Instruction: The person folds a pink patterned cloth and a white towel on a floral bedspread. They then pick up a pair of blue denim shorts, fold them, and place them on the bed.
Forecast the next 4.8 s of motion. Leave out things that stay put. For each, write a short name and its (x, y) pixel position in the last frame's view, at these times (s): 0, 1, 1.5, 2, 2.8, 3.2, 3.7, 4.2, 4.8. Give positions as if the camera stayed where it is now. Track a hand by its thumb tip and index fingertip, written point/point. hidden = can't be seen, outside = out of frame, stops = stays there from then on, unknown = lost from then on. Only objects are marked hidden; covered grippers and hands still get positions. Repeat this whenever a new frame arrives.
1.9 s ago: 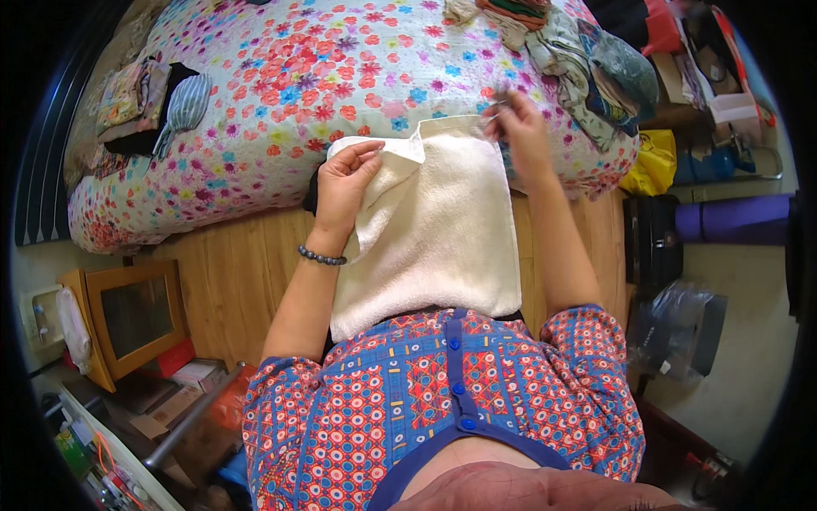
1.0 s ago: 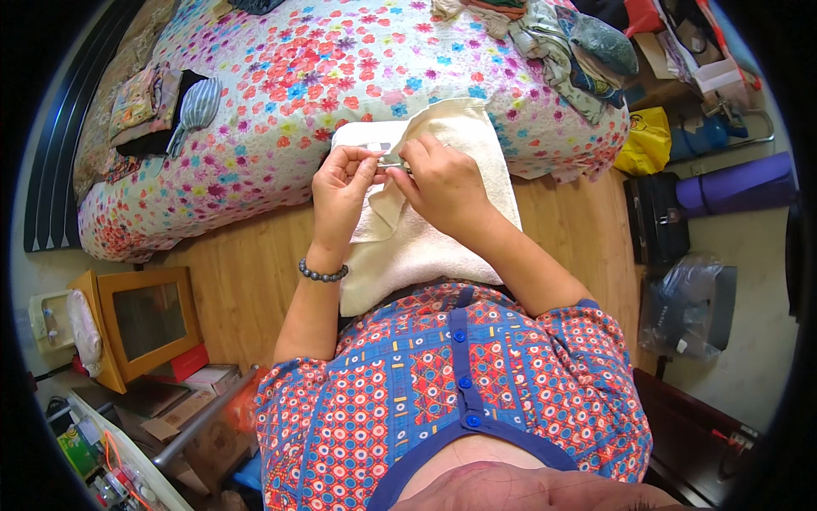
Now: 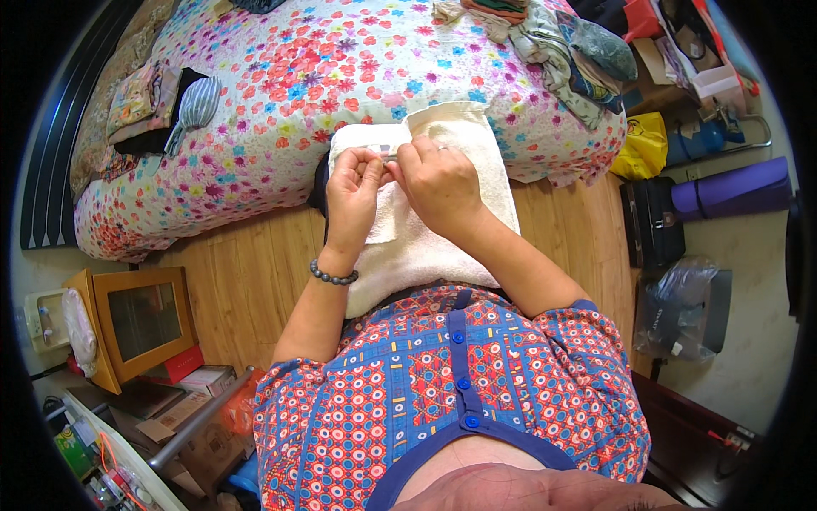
white towel: (421, 230) (420, 229) (418, 230) (410, 212) (428, 214) (434, 223) (424, 220) stops
purple thread snips: (389, 158) (391, 151) (395, 149) (437, 160) (508, 136) (472, 177) (448, 174) (449, 163) (410, 160)
left hand: (378, 159)/(381, 159) (381, 159)/(383, 157) (369, 154)/(373, 155) (222, 127)/(223, 131) (296, 96)/(303, 97) (447, 156)/(438, 122) (419, 170)/(427, 159) (396, 155)/(397, 158) (402, 154)/(400, 156)
right hand: (398, 169)/(412, 164) (404, 164)/(410, 159) (397, 158)/(409, 150) (428, 162)/(435, 154) (490, 128)/(490, 138) (468, 175)/(460, 156) (439, 174)/(438, 168) (439, 170)/(441, 153) (432, 174)/(426, 152)

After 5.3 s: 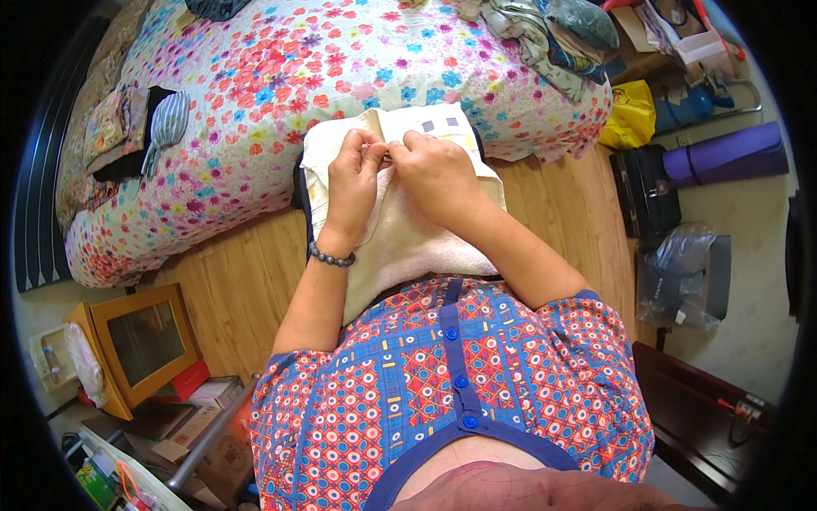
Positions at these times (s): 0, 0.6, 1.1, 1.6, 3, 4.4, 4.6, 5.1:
white towel: (403, 217) (398, 207) (396, 208) (410, 207) (390, 240) (389, 234) (389, 233) (388, 202)
purple thread snips: hidden hidden (473, 141) (472, 182) (409, 214) hidden hidden (384, 239)
left hand: (380, 145)/(380, 149) (282, 123)/(290, 126) (195, 133)/(196, 130) (351, 204)/(341, 150) (354, 233)/(352, 210) (352, 195)/(354, 192) (348, 196)/(352, 194) (344, 191)/(347, 192)
right hand: (411, 168)/(406, 157) (436, 134)/(439, 134) (453, 133)/(455, 135) (454, 176)/(449, 171) (386, 232)/(382, 221) (369, 201)/(373, 200) (367, 201)/(373, 200) (372, 202)/(362, 236)

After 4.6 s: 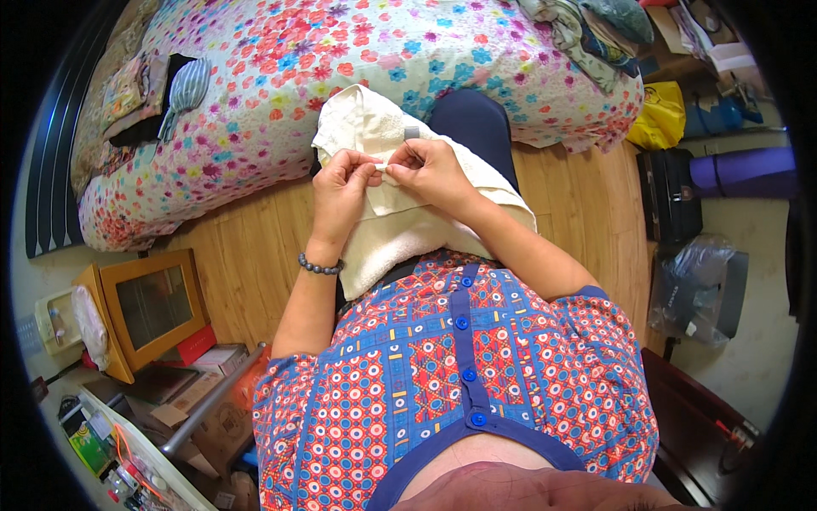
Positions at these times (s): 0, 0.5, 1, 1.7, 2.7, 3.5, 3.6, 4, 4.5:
white towel: (408, 204) (409, 173) (412, 169) (392, 193) (404, 186) (406, 199) (413, 195) (409, 186) (424, 173)
purple thread snips: hidden (404, 208) (389, 193) (411, 162) (419, 220) (435, 208) (436, 207) (445, 202) (532, 106)
left hand: (370, 164)/(374, 163) (366, 159)/(369, 160) (368, 167)/(367, 167) (363, 161)/(366, 159) (273, 116)/(274, 121) (339, 179)/(339, 177) (337, 182)/(337, 180) (328, 157)/(312, 141) (329, 129)/(316, 113)
right hand: (389, 169)/(395, 169) (394, 170)/(382, 203) (381, 168)/(375, 194) (401, 167)/(409, 157) (422, 217)/(413, 205) (445, 170)/(444, 158) (456, 131)/(463, 126) (444, 204)/(452, 184) (513, 107)/(514, 107)

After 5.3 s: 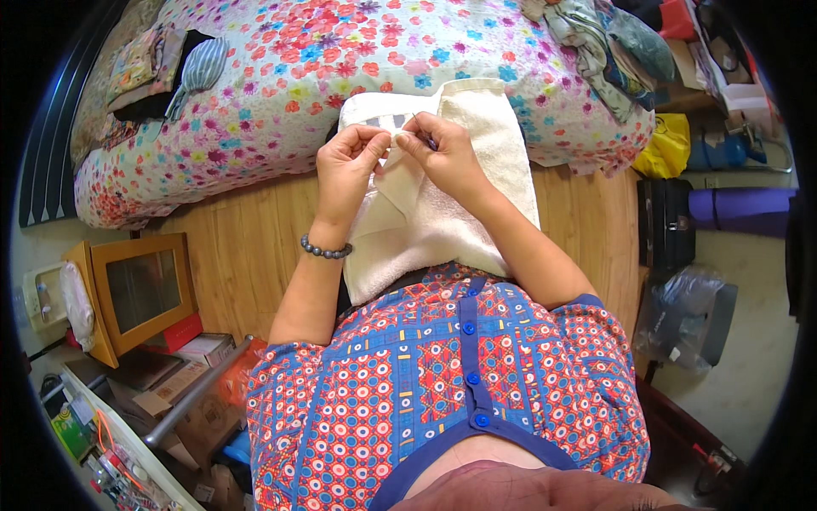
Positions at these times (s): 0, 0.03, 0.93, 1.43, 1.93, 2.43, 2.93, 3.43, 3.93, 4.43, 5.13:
white towel: (434, 204) (435, 205) (451, 177) (437, 202) (437, 201) (435, 202) (434, 208) (439, 195) (438, 200) (439, 185) (438, 183)
purple thread snips: (429, 142) (430, 142) (416, 181) (441, 135) (428, 146) (434, 154) (420, 154) (442, 129) (435, 149) (519, 102) (532, 110)
left hand: (385, 136)/(388, 134) (384, 137)/(389, 136) (386, 142)/(390, 140) (397, 144)/(401, 138) (408, 151)/(408, 142) (400, 151)/(398, 145) (398, 152)/(397, 148) (405, 149)/(408, 147) (404, 149)/(405, 141) (349, 101)/(349, 96) (362, 139)/(358, 132)
right hand: (399, 141)/(407, 140) (399, 141)/(407, 141) (410, 148)/(402, 182) (416, 142)/(427, 130) (417, 154)/(426, 148) (408, 156)/(413, 150) (409, 158)/(415, 152) (419, 145)/(423, 148) (411, 148)/(417, 151) (494, 105)/(493, 102) (506, 109)/(512, 111)

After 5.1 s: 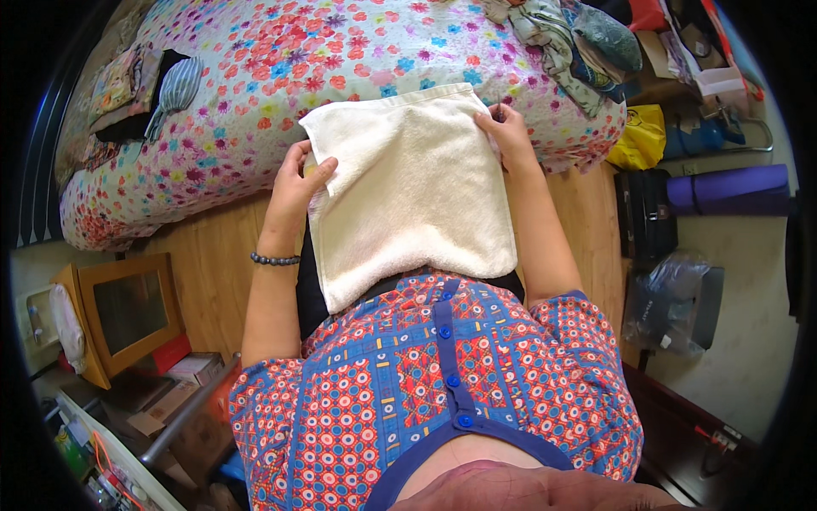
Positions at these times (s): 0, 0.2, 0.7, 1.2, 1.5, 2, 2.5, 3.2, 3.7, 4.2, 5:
white towel: (408, 192) (407, 190) (397, 166) (398, 174) (400, 180) (403, 180) (405, 184) (420, 154) (475, 161) (568, 8) (568, 8)
purple thread snips: (499, 112) (491, 125) (513, 93) (514, 196) (506, 186) (506, 169) (442, 47) (500, 31) stops
left hand: (331, 153)/(328, 146) (315, 152)/(317, 152) (285, 98)/(293, 97) (305, 211)/(306, 205) (316, 199)/(306, 183) (312, 177)/(295, 164) (319, 186)/(316, 173) (359, 129)/(360, 103) (484, 215)/(496, 188) (327, 61)/(329, 57) outside
right hand: (474, 114)/(480, 115) (474, 132)/(478, 126) (492, 97)/(493, 84) (498, 199)/(501, 186) (487, 188)/(491, 178) (492, 168)/(498, 158) (435, 59)/(443, 39) (467, 147)/(466, 142) (510, 160)/(504, 136) (546, 49)/(546, 49) (477, 55)/(476, 57)

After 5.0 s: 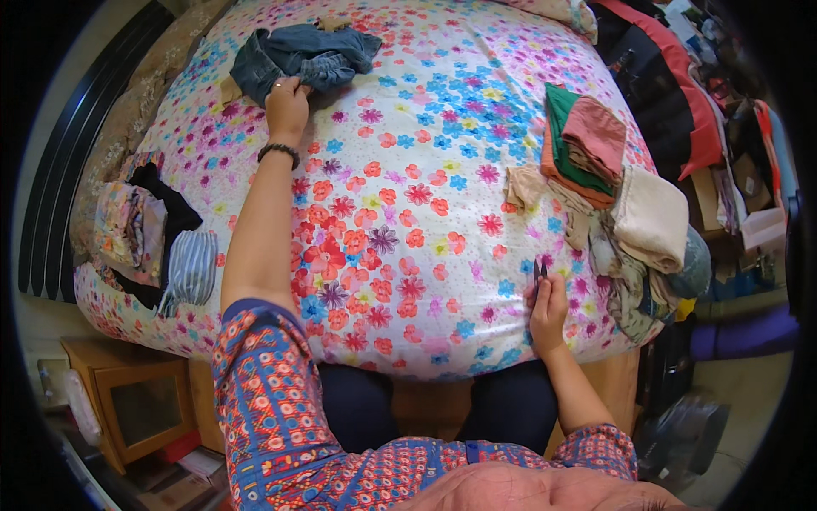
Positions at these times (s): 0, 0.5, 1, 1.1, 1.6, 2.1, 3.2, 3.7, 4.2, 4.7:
blue denim pants: (304, 60) (444, 349) (422, 394) (416, 399) (393, 411) (391, 467) (436, 465) (455, 463) (454, 435) (450, 432)
left hand: (308, 86)/(304, 82) (457, 436)/(466, 429) (375, 472)/(368, 461) (375, 484)/(369, 474) (299, 402)/(282, 383) (271, 427)/(270, 410) (346, 457)/(342, 449) (312, 429)/(329, 424) (316, 412)/(346, 407) (315, 408)/(346, 408)
right hand: (541, 283)/(539, 283) (516, 324)/(510, 293) (551, 389)/(557, 367) (560, 391)/(559, 372) (494, 448)/(526, 419) (461, 458)/(462, 448) (521, 457)/(524, 452) (569, 431)/(561, 422) (564, 402)/(548, 404) (561, 402)/(543, 400)

